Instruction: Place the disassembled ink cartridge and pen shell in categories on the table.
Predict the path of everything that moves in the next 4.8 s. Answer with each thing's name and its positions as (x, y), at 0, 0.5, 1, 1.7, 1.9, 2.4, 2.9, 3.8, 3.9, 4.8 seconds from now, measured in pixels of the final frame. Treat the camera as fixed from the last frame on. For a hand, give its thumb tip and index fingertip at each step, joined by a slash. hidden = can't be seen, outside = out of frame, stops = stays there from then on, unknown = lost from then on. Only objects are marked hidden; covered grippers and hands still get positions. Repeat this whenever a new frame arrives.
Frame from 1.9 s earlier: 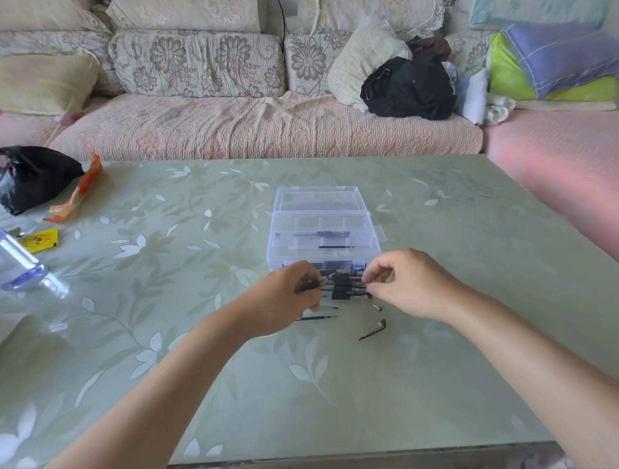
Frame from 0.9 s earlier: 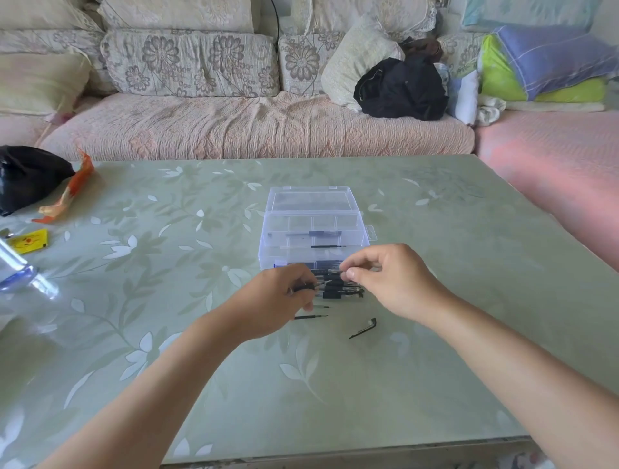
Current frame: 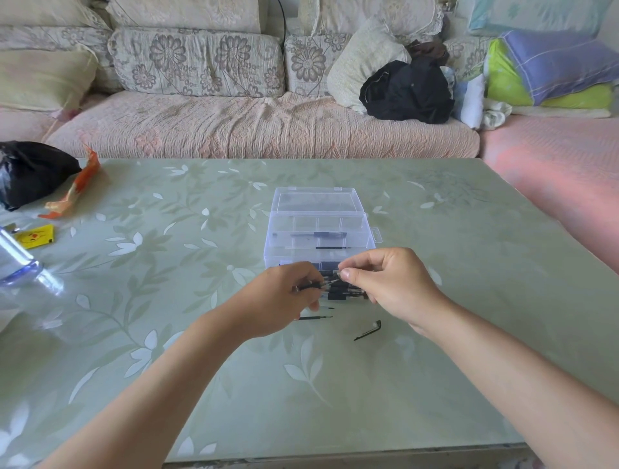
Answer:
small silver pen tip: (338, 273) (329, 284) (329, 292) (329, 296) (328, 295) (329, 296) (332, 296) (338, 296) (337, 297) hidden
pen cap with black clip: (369, 331) (369, 331) (369, 331) (369, 331) (369, 331) (369, 331) (369, 331) (359, 300) (357, 299) (354, 292)
left hand: (316, 289)/(323, 292) (318, 291)/(326, 293) (314, 291)/(320, 296) (315, 298)/(317, 299) (312, 297)/(317, 298) (316, 298)/(318, 293) (308, 293)/(307, 304) (311, 294)/(319, 295) stops
right hand: (344, 271)/(342, 269) (336, 282)/(335, 279) (333, 285)/(338, 296) (331, 290)/(338, 308) (329, 295)/(335, 297) (330, 295)/(339, 302) (334, 296)/(335, 301) (363, 301)/(362, 296) (361, 301)/(359, 296) (344, 297)/(341, 291)

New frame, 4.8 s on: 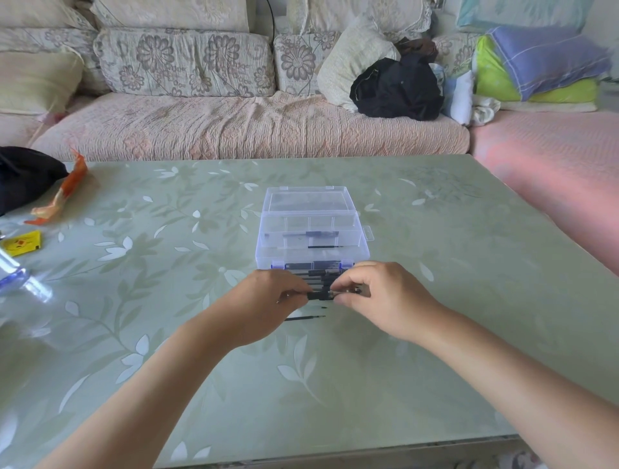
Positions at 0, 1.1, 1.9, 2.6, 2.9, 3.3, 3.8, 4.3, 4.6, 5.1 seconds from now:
clear gel pen with black grip: (306, 295) (315, 228) (303, 232) (298, 225) stops
pen cap with black clip: (344, 291) (343, 229) hidden hidden hidden hidden hidden hidden hidden hidden
clear gel pen with black grip: hidden (316, 295) (316, 295) (316, 295) (316, 295) (319, 286) (313, 297) (306, 296) (307, 300) (306, 301)
left hand: (301, 295)/(310, 297) (278, 265)/(277, 235) (283, 271)/(282, 246) (289, 277)/(302, 278) (295, 291)/(304, 291) (308, 294)/(313, 284) (314, 297)/(309, 297) (307, 297)/(301, 301) (317, 304)/(301, 306) (314, 302)/(306, 311)
right hand: (336, 296)/(333, 290) (343, 230)/(337, 229) (330, 219)/(312, 228) (344, 279)/(330, 281) (339, 292)/(335, 288) (337, 282)/(338, 281) (319, 295)/(319, 301) (313, 295)/(320, 304) (314, 300)/(321, 308) (316, 303)/(327, 307)

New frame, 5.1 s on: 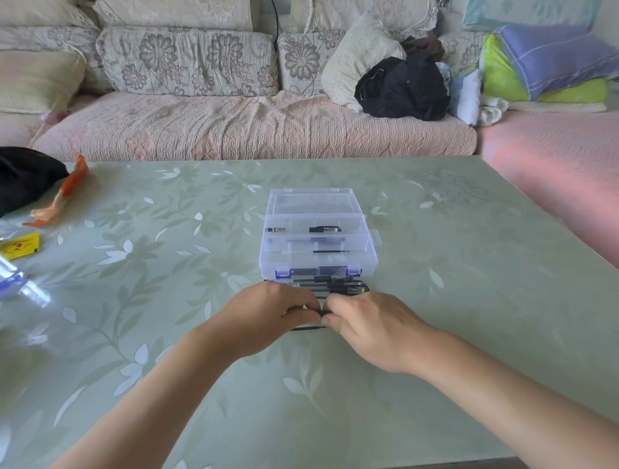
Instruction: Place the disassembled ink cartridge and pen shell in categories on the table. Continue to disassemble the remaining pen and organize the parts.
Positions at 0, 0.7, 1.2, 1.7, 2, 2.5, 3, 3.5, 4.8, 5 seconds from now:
clear gel pen with black grip: (311, 310) (290, 313) (302, 310) (308, 308) (312, 308) (310, 306) (309, 304) (306, 307) (285, 297) (280, 298)
small silver pen tip: hidden (316, 317) (328, 312) (329, 309) (330, 308) (331, 306) (329, 304) (331, 305) (336, 299) (339, 302)
left hand: (320, 312)/(312, 320) (291, 312)/(291, 313) (301, 309)/(303, 311) (310, 311)/(310, 307) (305, 305)/(304, 318) (313, 304)/(305, 307) (312, 301)/(307, 301) (318, 311)/(309, 308) (294, 294)/(298, 289) (286, 295)/(291, 289)
right hand: (323, 313)/(334, 317) (356, 311)/(346, 299) (340, 308)/(331, 294) (328, 300)/(324, 305) (326, 304)/(328, 310) (325, 307)/(328, 304) (324, 309)/(328, 304) (326, 309)/(333, 302) (337, 297)/(336, 296) (349, 297)/(350, 295)

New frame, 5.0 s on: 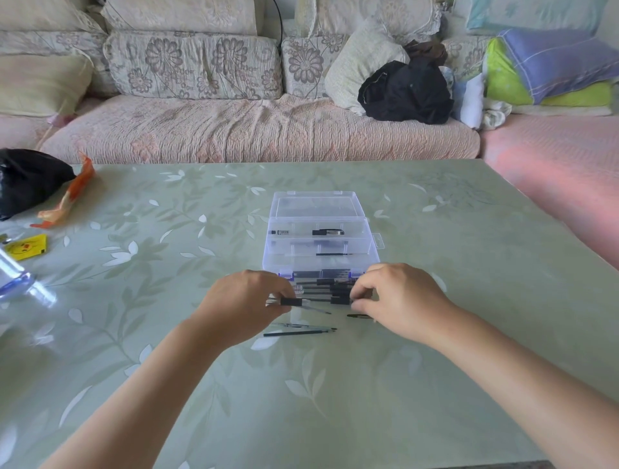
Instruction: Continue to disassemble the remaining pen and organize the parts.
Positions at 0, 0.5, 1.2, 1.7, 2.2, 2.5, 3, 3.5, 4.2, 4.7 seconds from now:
clear gel pen with black grip: (283, 301) (287, 309) (272, 285) (279, 279) (273, 279) (275, 278) (278, 282) (283, 281) (285, 288) (293, 295)
small silver pen tip: (341, 305) (347, 313) (354, 324) stops
black ink cartridge: hidden hidden hidden hidden (309, 244) (318, 275) (323, 281) (320, 280) (322, 287) (322, 297)
left hand: (289, 298)/(294, 292) (290, 308)/(296, 303) (280, 285)/(282, 281) (284, 278)/(285, 272) (280, 275)/(274, 289) (284, 275)/(293, 281) (288, 282)/(304, 284) (286, 278)/(303, 287) (302, 290)/(309, 294) (310, 300)/(317, 298)
right hand: (351, 300)/(352, 298) (349, 331)/(355, 325) (328, 256)/(324, 257) (328, 260)/(324, 266) (330, 251)/(320, 248) (351, 277)/(337, 278) (351, 280)/(338, 280) (353, 280)/(338, 281) (338, 288)/(341, 287) (336, 297)/(340, 297)

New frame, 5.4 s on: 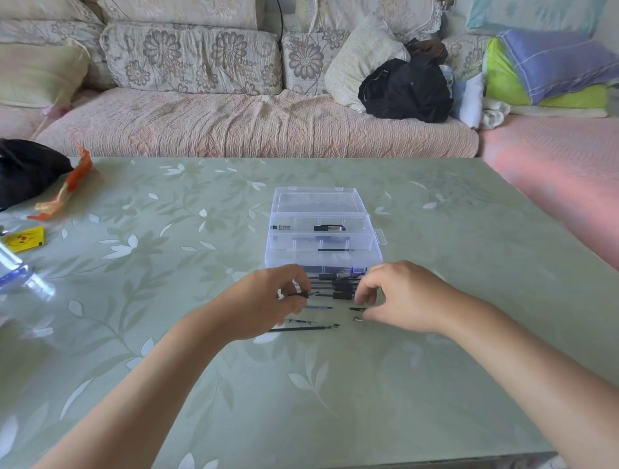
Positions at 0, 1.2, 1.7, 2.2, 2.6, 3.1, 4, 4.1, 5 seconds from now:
clear gel pen with black grip: (295, 294) (301, 298) (301, 297) (307, 300) (308, 296) (312, 297) (326, 298) (328, 297) (321, 291)
small silver pen tip: (357, 318) (331, 298) (329, 296) (325, 301) (325, 299) (331, 299) (340, 299) (342, 297) (343, 293)
left hand: (302, 298)/(308, 295) (309, 303)/(316, 300) (309, 301)/(314, 299) (312, 304)/(315, 304) (316, 299)/(317, 302) (321, 299)/(322, 302) (329, 298)/(333, 308) (331, 297)/(334, 311) (318, 292)/(330, 294)
right hand: (364, 312)/(358, 305) (334, 301)/(336, 297) (334, 300)/(335, 297) (327, 304)/(328, 300) (325, 299)/(334, 301) (334, 303)/(340, 302) (346, 301)/(350, 299) (349, 297)/(352, 298) (372, 310)/(366, 302)

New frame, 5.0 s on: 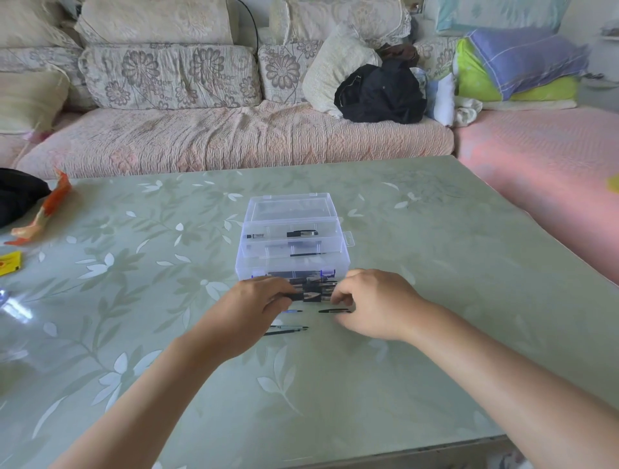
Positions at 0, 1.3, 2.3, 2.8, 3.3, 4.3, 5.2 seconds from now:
clear gel pen with black grip: (287, 296) (284, 297) (276, 297) (287, 228) (281, 235) stops
pen cap with black clip: (335, 310) (318, 295) (312, 296) (320, 224) hidden hidden hidden
clear gel pen with black grip: hidden hidden hidden (284, 300) (284, 300) (298, 300) (291, 313)
left hand: (284, 297)/(297, 298) (279, 303)/(287, 298) (268, 293)/(284, 291) (249, 279)/(242, 242) (262, 293)/(260, 258) (272, 298)/(285, 286) (293, 309)/(290, 312)
right hand: (337, 310)/(333, 303) (310, 296)/(303, 293) (299, 301)/(288, 304) (316, 226)/(311, 222) (306, 233)/(300, 233) (321, 298)/(315, 295) (304, 309)/(302, 316)

